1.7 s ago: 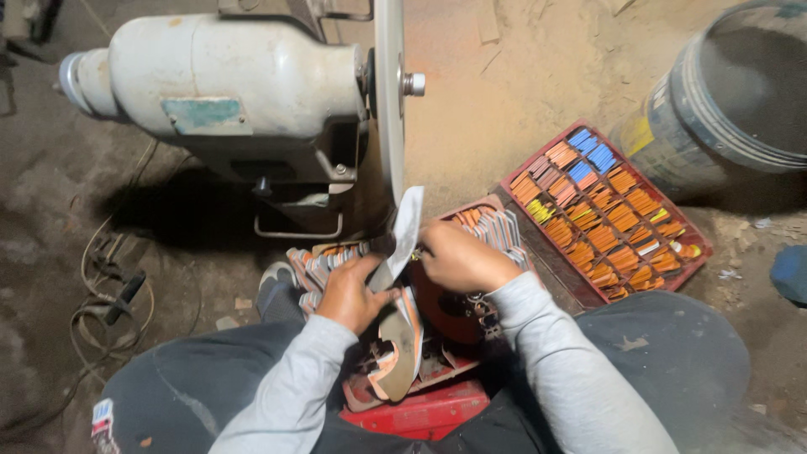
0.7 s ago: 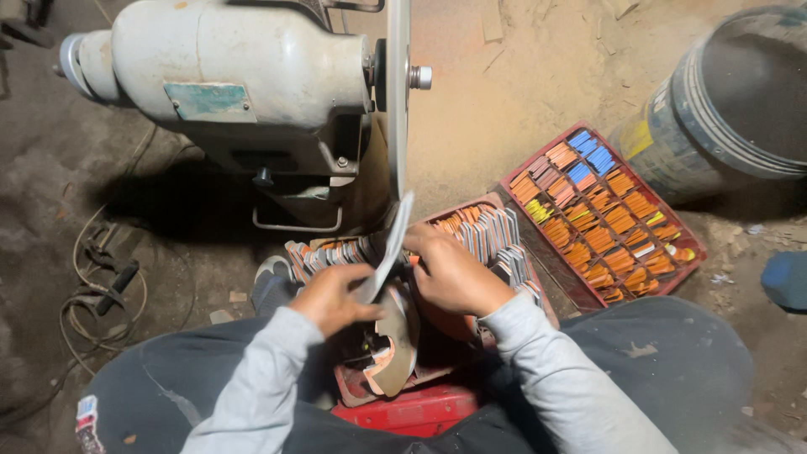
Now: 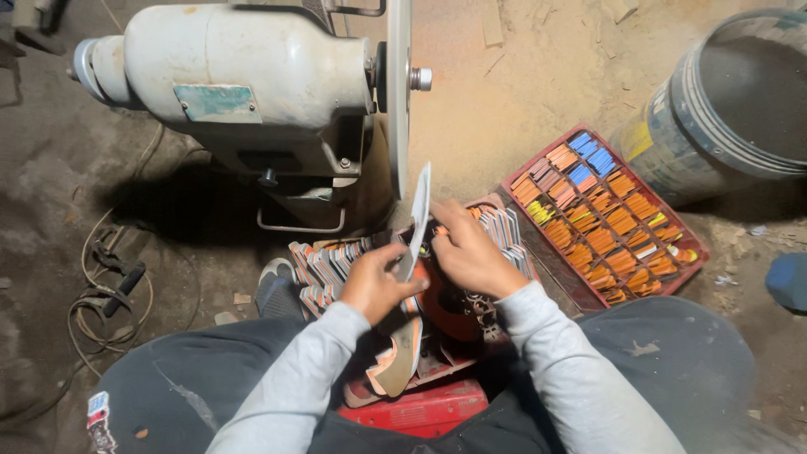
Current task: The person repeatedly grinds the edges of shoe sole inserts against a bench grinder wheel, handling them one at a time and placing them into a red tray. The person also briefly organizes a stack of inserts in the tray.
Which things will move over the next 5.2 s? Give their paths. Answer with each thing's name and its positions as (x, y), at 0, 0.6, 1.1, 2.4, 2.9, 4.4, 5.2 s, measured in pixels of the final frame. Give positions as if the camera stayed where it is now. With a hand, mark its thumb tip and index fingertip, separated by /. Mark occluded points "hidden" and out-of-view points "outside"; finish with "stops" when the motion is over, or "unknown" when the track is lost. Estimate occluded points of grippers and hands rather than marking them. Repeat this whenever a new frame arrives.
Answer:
white curved sole insert: (417, 224) (406, 197) (419, 256) (406, 228) (408, 183) (413, 225) (407, 201)
left hand: (425, 286)/(415, 264) (409, 266)/(414, 245) (455, 351)/(426, 310) (422, 284)/(421, 276) (422, 238)/(420, 228) (410, 276)/(389, 243) (419, 259)/(417, 245)
right hand: (441, 238)/(421, 207) (420, 217)/(405, 169) (434, 294)/(419, 238) (429, 230)/(409, 213) (431, 185)/(412, 161) (452, 222)/(432, 221) (430, 202)/(413, 179)

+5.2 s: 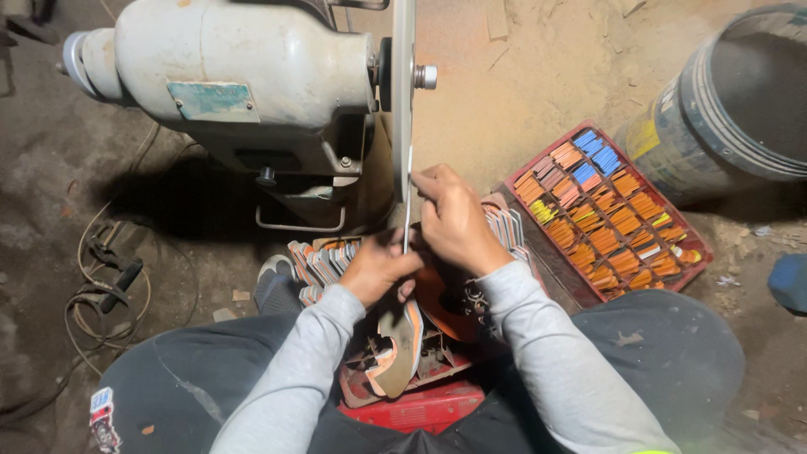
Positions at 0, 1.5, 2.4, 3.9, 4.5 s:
white curved sole insert: (409, 202) (400, 172) (394, 298) (403, 347) (408, 371)
orange curved sole insert: (438, 306) (438, 306) (438, 306) (428, 284) (446, 282)
left hand: (420, 261)/(419, 246) (417, 235)/(417, 225) (383, 312)/(377, 273) (403, 385)/(386, 353) (427, 298)/(446, 304)
right hand: (433, 204)/(416, 179) (423, 196)/(406, 145) (439, 272)/(414, 252) (449, 319)/(445, 302) (467, 247)/(458, 237)

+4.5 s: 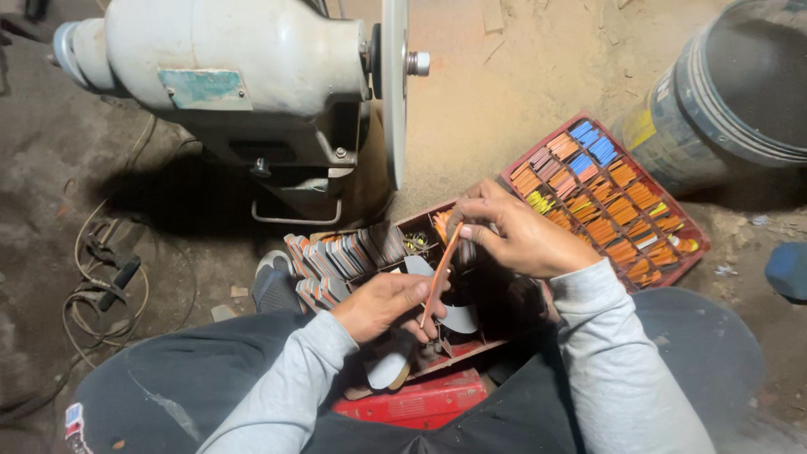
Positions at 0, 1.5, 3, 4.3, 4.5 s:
orange curved sole insert: (443, 271) (408, 185) (404, 176) (405, 162) (404, 175)
left hand: (423, 287)/(443, 294) (411, 241)/(415, 221) (405, 229)/(410, 229) (404, 215)/(413, 200) (406, 226)/(415, 211)
right hand: (462, 234)/(454, 225) (431, 190)/(409, 151) (418, 198)/(403, 151) (431, 180)/(405, 143) (430, 194)/(405, 158)

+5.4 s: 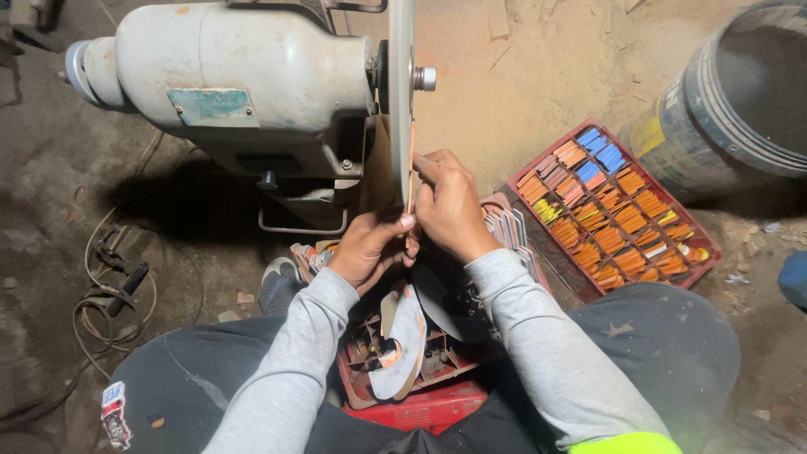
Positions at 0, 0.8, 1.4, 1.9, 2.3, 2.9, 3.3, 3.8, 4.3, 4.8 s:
orange curved sole insert: (411, 174) (427, 246) (413, 182) (411, 234) (420, 201) (409, 211) (414, 240) (412, 167) (408, 209) (428, 253)
left hand: (409, 220)/(416, 222) (420, 309)/(411, 255) (418, 236)/(416, 225) (419, 295)/(424, 266) (422, 262)/(423, 235) (411, 269)/(419, 255) (398, 299)/(392, 262) (419, 220)/(416, 218) (412, 279)/(422, 257) (442, 314)/(419, 276)
right hand: (431, 186)/(410, 153) (444, 238)/(433, 227) (431, 189)/(414, 158) (433, 243)/(411, 214) (439, 211)/(418, 182) (424, 231)/(411, 187) (447, 250)/(426, 234) (435, 182)/(413, 141) (430, 232)/(410, 193) (459, 265)/(443, 231)

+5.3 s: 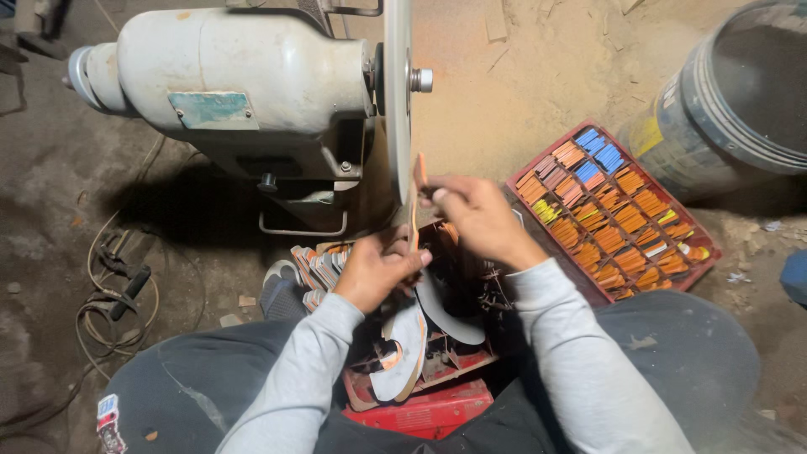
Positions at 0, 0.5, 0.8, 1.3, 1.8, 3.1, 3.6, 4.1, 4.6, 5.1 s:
orange curved sole insert: (416, 202) (409, 206) (416, 229) (409, 219) (406, 191) (427, 255) (425, 211) (406, 196) (407, 247) (407, 177)
left hand: (426, 258)/(421, 236) (415, 259)/(421, 242) (423, 283)/(409, 248) (420, 264)/(423, 245) (416, 244)/(418, 240) (403, 280)/(399, 236) (424, 266)/(424, 231) (417, 256)/(418, 230) (388, 290)/(391, 257) (418, 240)/(416, 216)
right hand: (442, 190)/(424, 186) (434, 212)/(412, 189) (454, 222)/(434, 217) (438, 219)/(413, 198) (435, 198)/(412, 181) (446, 253)/(438, 249) (424, 242)/(430, 227) (427, 206)/(407, 159) (454, 242)/(423, 227) (429, 188)/(407, 145)

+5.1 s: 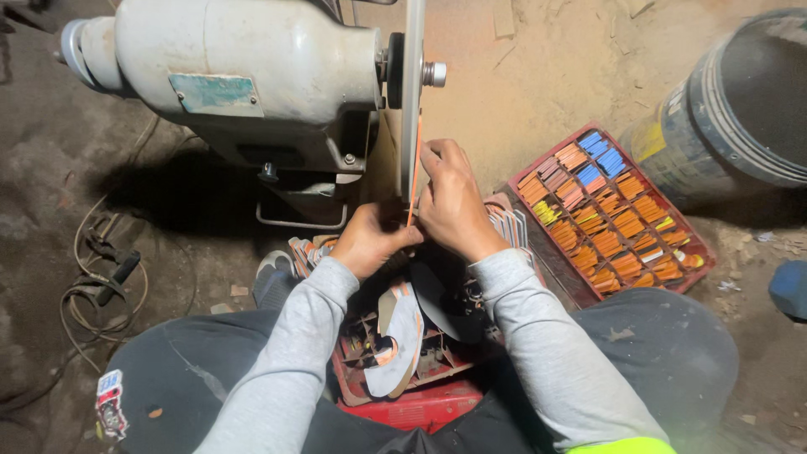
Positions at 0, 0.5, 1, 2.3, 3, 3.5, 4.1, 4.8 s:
orange curved sole insert: (415, 174) (393, 267) (406, 258) (409, 335) (403, 351) stops
grey curved sole insert: (434, 306) (434, 306) (434, 306) (427, 287) (453, 279) (441, 230) (412, 180) (413, 182)
left hand: (420, 238)/(419, 213) (376, 316)/(379, 277) (401, 308)/(399, 273) (395, 387)/(383, 355) (400, 299)/(384, 275) (441, 285)/(444, 269) (421, 233)/(419, 223) (420, 242)/(417, 220)
right hand: (435, 185)/(415, 141) (436, 271)/(403, 253) (436, 255)/(417, 235) (458, 317)/(457, 303) (475, 279)/(474, 269) (451, 220)/(457, 181) (441, 188)/(419, 154) (444, 189)/(423, 158)

